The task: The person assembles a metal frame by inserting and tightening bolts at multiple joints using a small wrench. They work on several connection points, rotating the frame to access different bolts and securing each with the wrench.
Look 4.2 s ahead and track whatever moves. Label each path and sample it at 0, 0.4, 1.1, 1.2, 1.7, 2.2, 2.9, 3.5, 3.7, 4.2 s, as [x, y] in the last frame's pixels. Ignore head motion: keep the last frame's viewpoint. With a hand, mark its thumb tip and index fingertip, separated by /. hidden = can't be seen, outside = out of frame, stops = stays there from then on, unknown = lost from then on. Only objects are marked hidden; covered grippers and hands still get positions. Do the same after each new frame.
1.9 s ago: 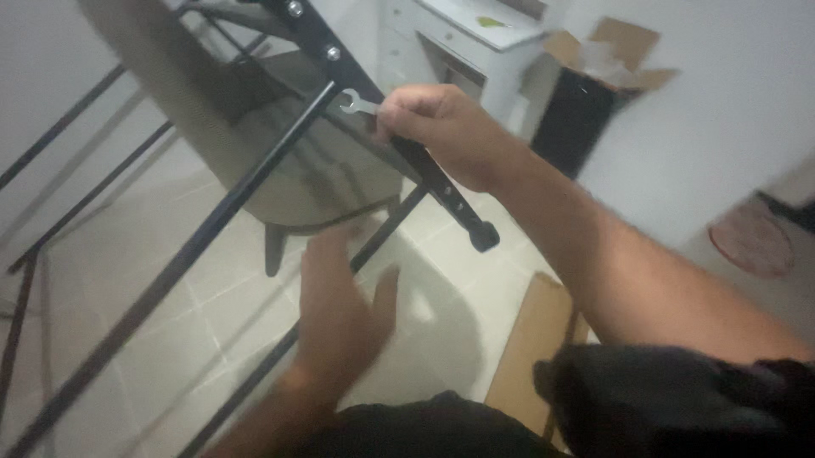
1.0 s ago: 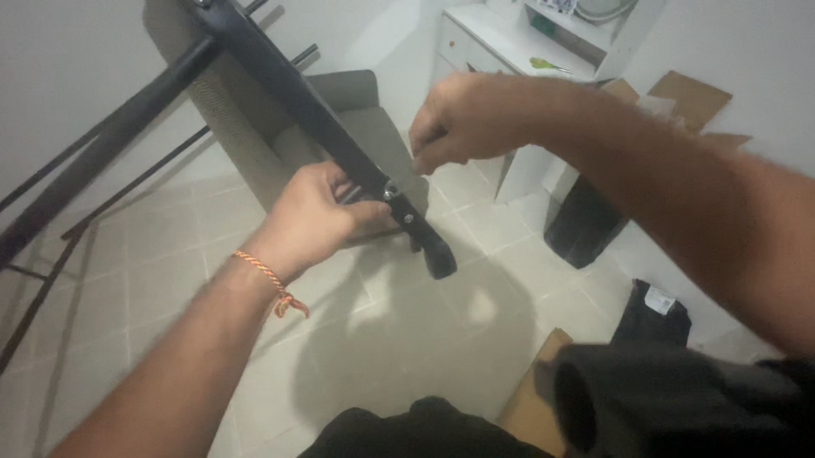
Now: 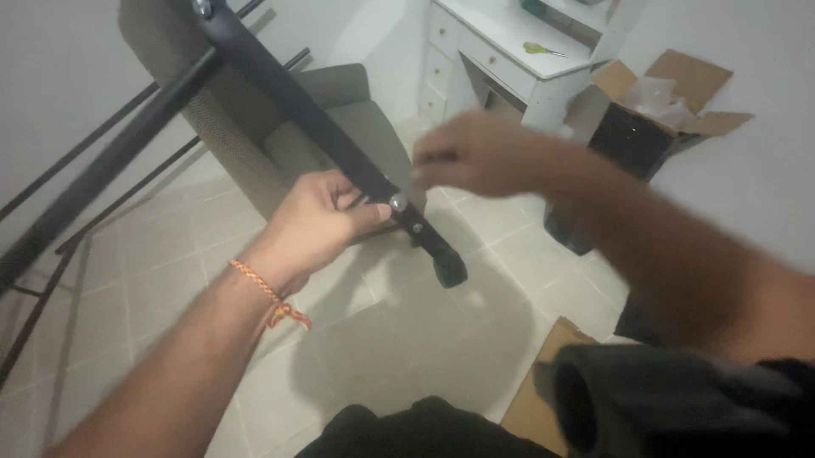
small silver wrench: [409, 193] [405, 202] [399, 201] [406, 195] [416, 178] [400, 173] [405, 194] [407, 195] [428, 192] [389, 167]
left hand: [388, 209]/[394, 187] [378, 196]/[379, 191] [379, 186]/[365, 201] [379, 183]/[364, 199] [379, 190]/[372, 205] [382, 186]/[380, 194] [371, 186]/[367, 199] stops
right hand: [409, 176]/[420, 175] [418, 197]/[428, 216] [409, 205]/[425, 222] [422, 213]/[427, 233] [440, 153]/[448, 154] [409, 154]/[415, 154] [425, 204]/[430, 212] [425, 202]/[428, 209] [439, 190]/[435, 193] [393, 152]/[393, 150]

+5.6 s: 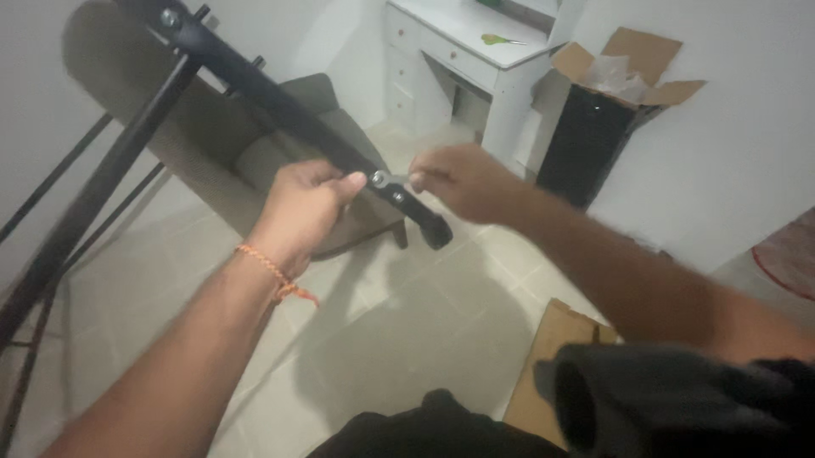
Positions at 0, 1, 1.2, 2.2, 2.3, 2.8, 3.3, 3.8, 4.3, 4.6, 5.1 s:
small silver wrench: [396, 179] [383, 144] [377, 145] [387, 180] [392, 181] [401, 153] [377, 155] [368, 157] [384, 166] [383, 159] [368, 165]
black metal frame: [283, 109] [298, 97] [296, 94] [284, 106] [291, 107] [285, 105] [298, 109] [289, 108] [294, 106] [297, 104] [295, 114]
left hand: [359, 176]/[357, 193] [364, 163]/[360, 178] [363, 164]/[362, 177] [357, 174]/[355, 188] [358, 175]/[356, 188] [362, 171]/[360, 187] [360, 173]/[355, 189] [358, 172]/[357, 185] [362, 173]/[355, 190] [365, 173]/[360, 188] [359, 176]/[362, 180]
right hand: [422, 180]/[423, 182] [387, 121]/[392, 120] [385, 121]/[388, 122] [403, 184]/[412, 194] [407, 186]/[415, 198] [421, 138]/[424, 136] [381, 141]/[390, 132] [372, 142]/[374, 140] [390, 157]/[409, 149] [390, 145]/[407, 140] [368, 154]/[378, 145]

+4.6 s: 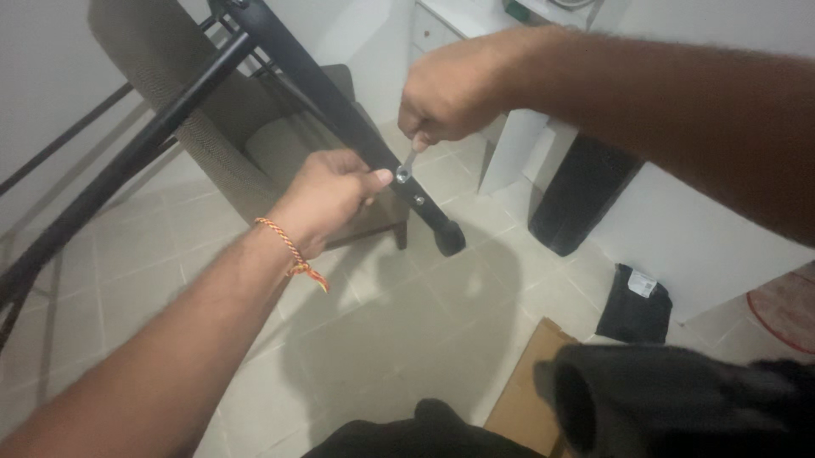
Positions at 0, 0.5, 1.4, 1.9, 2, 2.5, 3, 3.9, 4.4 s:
small silver wrench: [407, 163] [391, 167] [385, 158] [393, 162] [392, 161] [397, 168] [420, 192] [413, 194] [427, 205]
black metal frame: [329, 99] [325, 108] [315, 101] [319, 105] [316, 103] [309, 102] [289, 109] [320, 116] [319, 120]
left hand: [388, 174]/[380, 188] [381, 177]/[383, 180] [379, 163]/[379, 168] [381, 161]/[364, 176] [379, 159]/[368, 186] [377, 163]/[368, 180] [380, 200]/[371, 169] [397, 208]/[392, 182] [397, 208]/[392, 190]
right hand: [416, 149]/[433, 146] [393, 156]/[403, 147] [390, 145]/[385, 146] [394, 148]/[409, 147] [398, 144]/[408, 150] [409, 159]/[416, 174] [437, 183]/[437, 188] [420, 181]/[427, 180] [438, 201]/[442, 209]

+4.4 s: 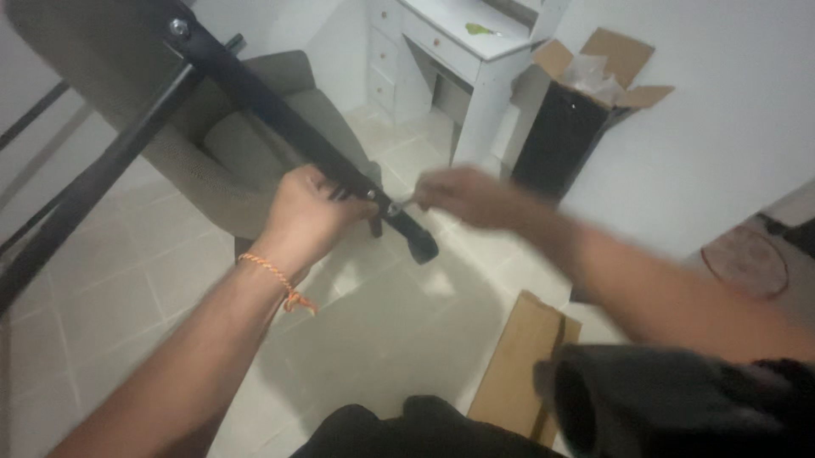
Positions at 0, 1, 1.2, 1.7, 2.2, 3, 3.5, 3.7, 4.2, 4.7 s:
small silver wrench: [404, 204] [377, 187] [375, 185] [374, 185] [395, 193] [381, 178] [389, 204] [393, 183] [379, 184] [380, 187]
black metal frame: [285, 121] [269, 100] [265, 99] [262, 103] [263, 93] [259, 92] [265, 104] [259, 106] [265, 100] [267, 102]
left hand: [372, 210]/[366, 191] [357, 197]/[351, 175] [352, 195]/[348, 174] [351, 196]/[348, 175] [353, 191]/[346, 170] [351, 190]/[344, 166] [353, 199]/[336, 176] [355, 196]/[350, 172] [354, 196]/[351, 169] [356, 197]/[347, 178]
right hand: [415, 199]/[420, 206] [385, 175]/[380, 173] [382, 168]/[382, 167] [384, 163]/[389, 159] [414, 192]/[424, 200] [392, 171]/[395, 166] [402, 205]/[410, 212] [416, 183]/[420, 193] [389, 174]/[390, 165] [385, 172]/[394, 163]

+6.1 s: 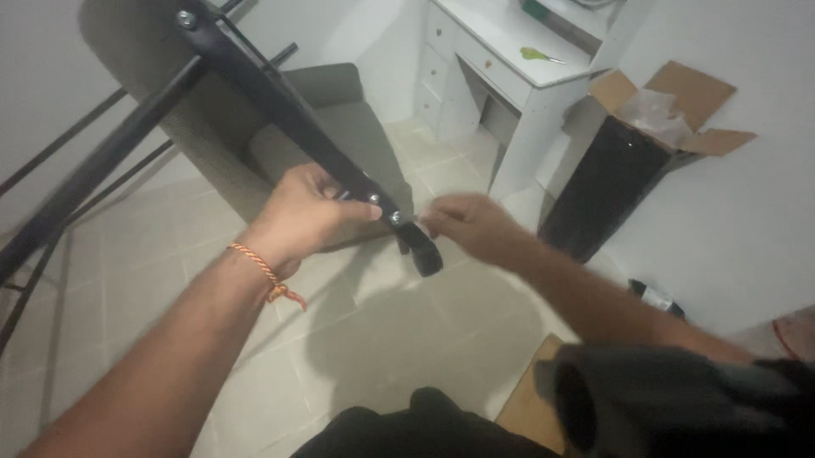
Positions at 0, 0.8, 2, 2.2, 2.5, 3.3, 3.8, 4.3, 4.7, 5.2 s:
small silver wrench: [409, 219] [408, 200] [404, 209] [406, 220] [406, 215] [391, 193] [391, 192] [396, 200] [405, 222] [428, 220]
black metal frame: [290, 122] [287, 111] [292, 117] [286, 121] [285, 110] [289, 103] [288, 100] [294, 110] [279, 120] [285, 96]
left hand: [375, 213]/[368, 190] [372, 207]/[365, 183] [369, 213]/[367, 191] [370, 209]/[357, 184] [370, 210]/[362, 182] [369, 198]/[364, 177] [367, 199]/[358, 176] [366, 207]/[359, 183] [365, 214]/[365, 183] [362, 198]/[350, 177]
right hand: [427, 229]/[433, 241] [434, 183]/[443, 184] [400, 205]/[410, 211] [424, 229]/[428, 236] [434, 224]/[431, 231] [389, 180]/[393, 179] [395, 174]/[409, 164] [401, 190]/[406, 187] [425, 230]/[429, 239] [440, 226]/[442, 236]

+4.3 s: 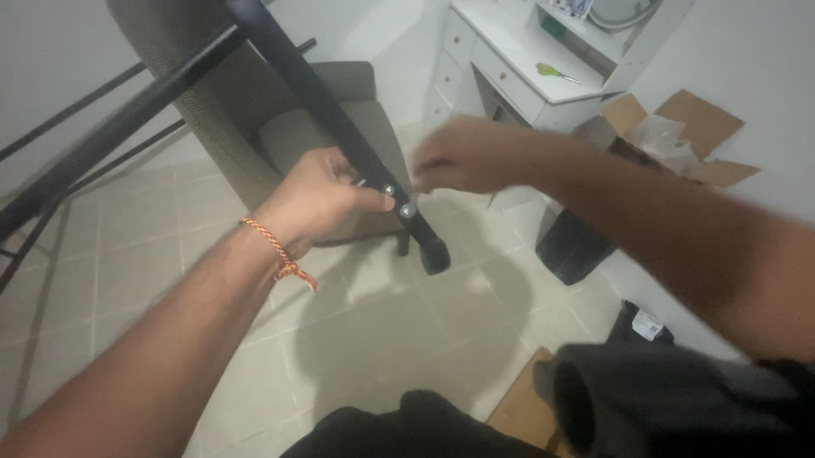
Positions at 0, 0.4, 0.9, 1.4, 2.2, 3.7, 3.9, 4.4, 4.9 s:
small silver wrench: [413, 201] [417, 224] [441, 223] [409, 186] [409, 199] [427, 174] [415, 173] [401, 168] [394, 169]
black metal frame: [322, 104] [308, 113] [316, 91] [311, 99] [313, 103] [305, 88] [306, 85] [304, 88] [299, 90]
left hand: [385, 204]/[377, 181] [383, 211]/[384, 182] [381, 196]/[370, 174] [386, 196]/[363, 169] [377, 201]/[376, 176] [376, 189]/[338, 166] [377, 187]/[343, 165] [373, 189]/[356, 180] [370, 191]/[364, 173]
right hand: [419, 191]/[423, 189] [437, 233]/[440, 242] [453, 230]/[453, 241] [421, 176]/[421, 173] [411, 192]/[417, 192] [458, 168]/[458, 174] [430, 154]/[428, 160] [418, 143]/[413, 143] [403, 151]/[420, 149]

